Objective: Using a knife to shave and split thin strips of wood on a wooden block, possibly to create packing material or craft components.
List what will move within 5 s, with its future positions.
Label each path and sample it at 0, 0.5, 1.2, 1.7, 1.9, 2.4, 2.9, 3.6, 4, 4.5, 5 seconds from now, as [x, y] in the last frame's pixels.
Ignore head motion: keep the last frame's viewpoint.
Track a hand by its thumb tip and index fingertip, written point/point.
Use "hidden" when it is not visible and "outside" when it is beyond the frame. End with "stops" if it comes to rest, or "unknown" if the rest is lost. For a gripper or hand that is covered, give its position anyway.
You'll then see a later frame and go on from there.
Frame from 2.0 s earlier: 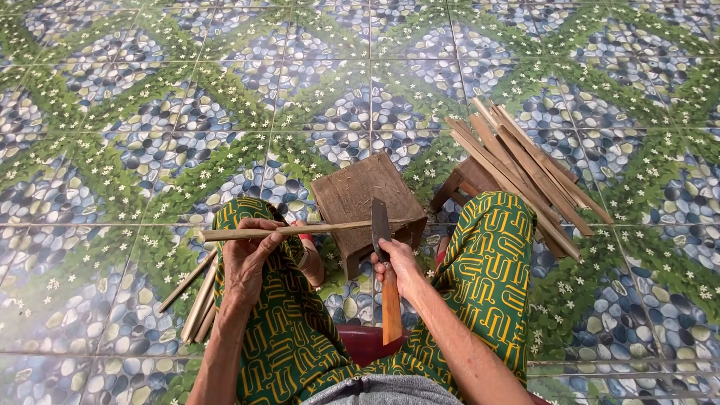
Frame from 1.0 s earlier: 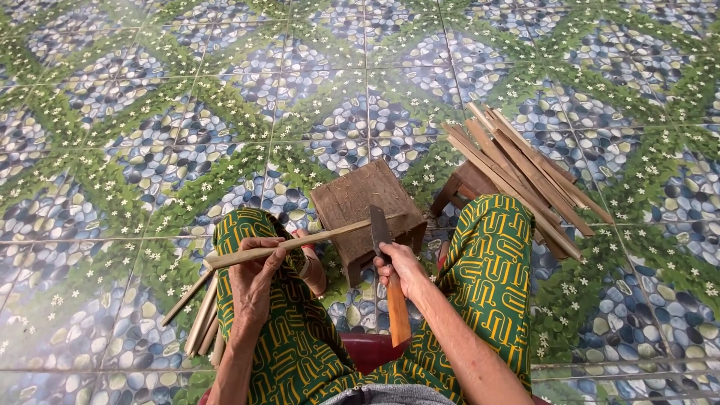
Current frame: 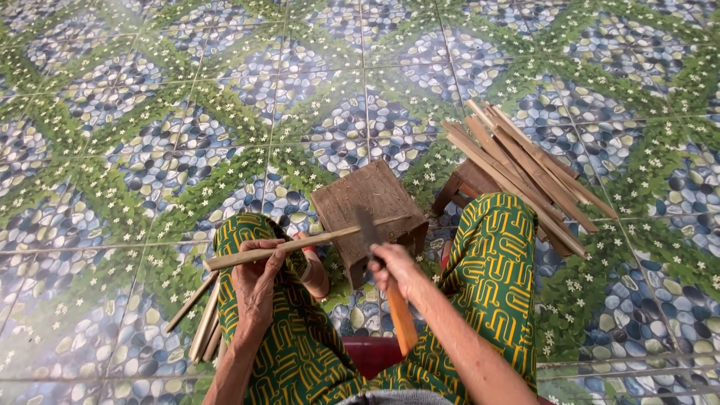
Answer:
knife with orange wooden handle: [385, 277] [387, 268] [379, 276] [387, 272] [387, 272] [384, 274] [384, 276] [381, 274] [395, 265] [375, 260] [374, 257]
left hand: [280, 253]/[274, 248] [281, 249]/[276, 245] [280, 250]/[275, 245] [280, 251]/[275, 247] [281, 251]/[275, 248] [282, 246]/[277, 248] [280, 245]/[277, 249] [279, 251]/[281, 244] [289, 249]/[290, 249] stops
right hand: [376, 247]/[375, 252] [377, 241]/[380, 246] [366, 250]/[371, 254] [377, 245]/[376, 248] [374, 244]/[378, 248] [371, 245]/[372, 246] [369, 244]/[375, 245] [369, 247]/[369, 251] [379, 243]/[377, 253] [375, 261]/[370, 234] [375, 256]/[369, 229]

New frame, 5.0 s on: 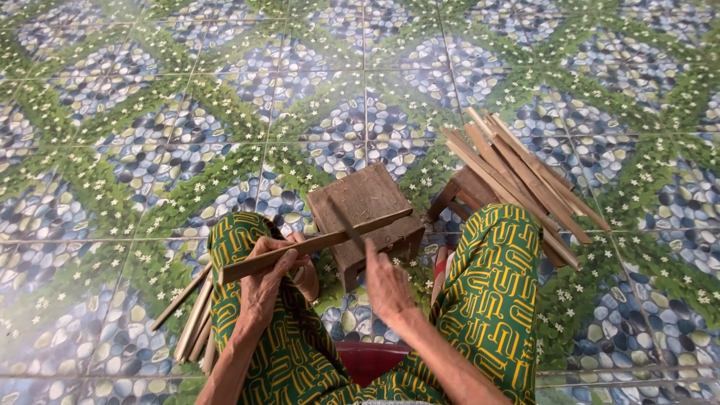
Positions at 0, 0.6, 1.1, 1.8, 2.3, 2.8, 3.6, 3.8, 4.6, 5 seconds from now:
knife with orange wooden handle: [374, 263] [376, 264] [386, 269] [377, 272] [368, 278] [389, 266] [393, 267] [384, 274] [380, 273] [393, 265]
left hand: [292, 251]/[294, 250] [293, 252]/[294, 250] [287, 252]/[288, 251] [288, 251]/[288, 249] [286, 251]/[288, 250] [292, 253]/[293, 250] [291, 251]/[286, 247] [290, 247]/[284, 244] [285, 246]/[280, 238] [288, 249]/[284, 243]
right hand: [374, 262]/[369, 235] [373, 263]/[372, 243] [374, 242]/[375, 248] [365, 245]/[368, 253] [356, 250]/[360, 258] [380, 237]/[383, 247] [384, 240]/[386, 251] [372, 249]/[376, 259] [372, 246]/[373, 257] [386, 240]/[385, 251]

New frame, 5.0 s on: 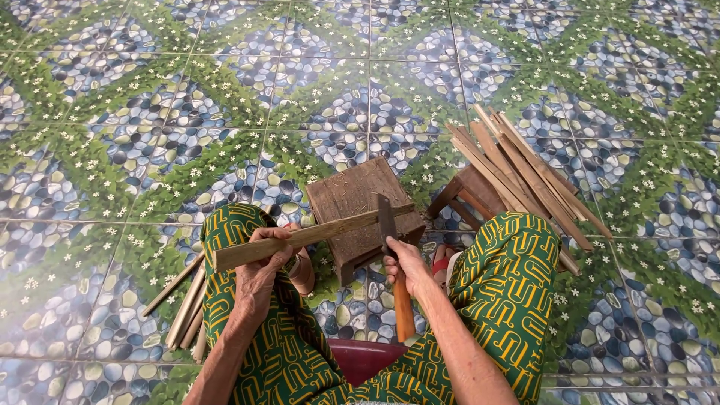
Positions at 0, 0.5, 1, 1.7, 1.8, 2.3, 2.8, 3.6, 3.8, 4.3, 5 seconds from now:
knife with orange wooden handle: [395, 263] [386, 270] [386, 276] [381, 271] [385, 269] [381, 272] [371, 276] [389, 264] [400, 262] [406, 262] [385, 273]
left hand: [291, 243]/[287, 237] [289, 243]/[287, 237] [290, 242]/[286, 237] [292, 245]/[290, 239] [296, 245]/[294, 240] [296, 245]/[295, 238] [296, 245]/[294, 240] [300, 247]/[303, 244] stops
right hand: [389, 237]/[388, 248] [376, 242]/[376, 254] [377, 247]/[379, 259] [373, 243]/[377, 252] [374, 242]/[379, 251] [371, 243]/[377, 254] [359, 250]/[365, 261] [378, 241]/[382, 244] [388, 239]/[386, 242] [400, 238]/[396, 246] [375, 246]/[375, 257]

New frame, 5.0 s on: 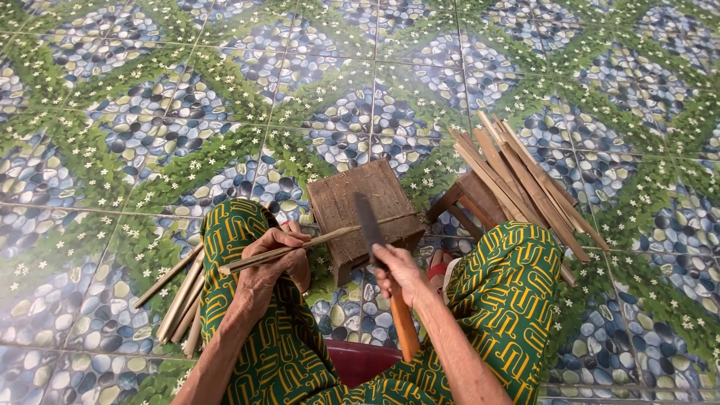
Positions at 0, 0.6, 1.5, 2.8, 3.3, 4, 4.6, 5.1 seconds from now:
knife with orange wooden handle: [386, 273] [394, 270] [386, 271] [399, 264] [394, 249] [391, 250] [400, 249] [405, 249]
right hand: [377, 246]/[376, 257] [385, 243]/[385, 252] [376, 243]/[375, 255] [397, 238]/[395, 248] [381, 252]/[386, 228] [389, 255]/[390, 234] [394, 253]/[398, 236] [400, 251]/[405, 237]

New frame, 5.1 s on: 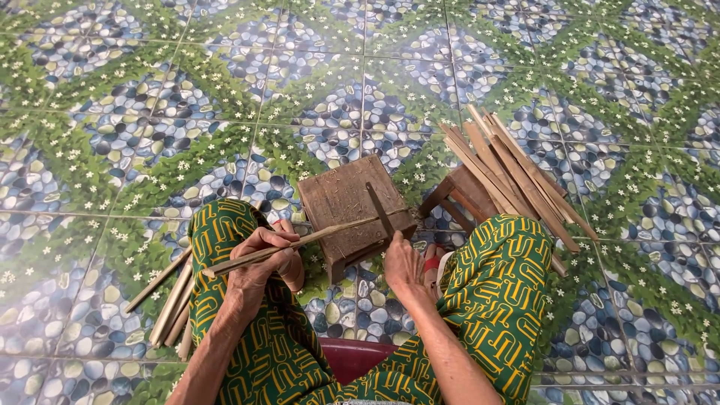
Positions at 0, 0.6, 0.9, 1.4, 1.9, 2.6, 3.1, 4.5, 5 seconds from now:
knife with orange wooden handle: [398, 246] [396, 245] [393, 245] [406, 250] [382, 248] [386, 248] [402, 249] [376, 245] [372, 249]
right hand: [393, 249]/[398, 235] [395, 246]/[396, 235] [387, 251]/[389, 235] [400, 252]/[402, 250] [377, 251]/[381, 229] [385, 252]/[389, 230] [399, 253]/[401, 242] [372, 255]/[381, 235] [366, 256]/[375, 236]

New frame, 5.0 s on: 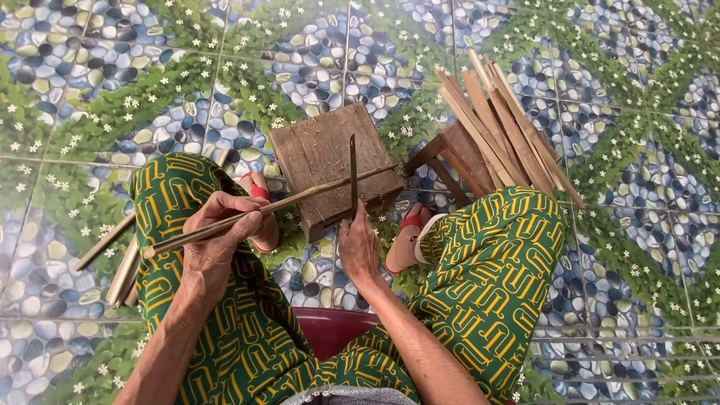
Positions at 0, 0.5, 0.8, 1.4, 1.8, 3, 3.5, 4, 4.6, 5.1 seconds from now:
knife with orange wooden handle: [354, 216] [353, 215] [352, 216] [353, 214] [357, 217] [384, 242] [377, 215] [343, 228] [338, 227] [368, 204]
right hand: [347, 223]/[359, 202] [346, 225]/[355, 202] [343, 226]/[353, 203] [344, 225]/[354, 203] [352, 217]/[355, 207] [384, 233]/[387, 238] [383, 201]/[376, 204] [340, 219]/[329, 240] [332, 224]/[323, 247] [364, 200]/[355, 204]

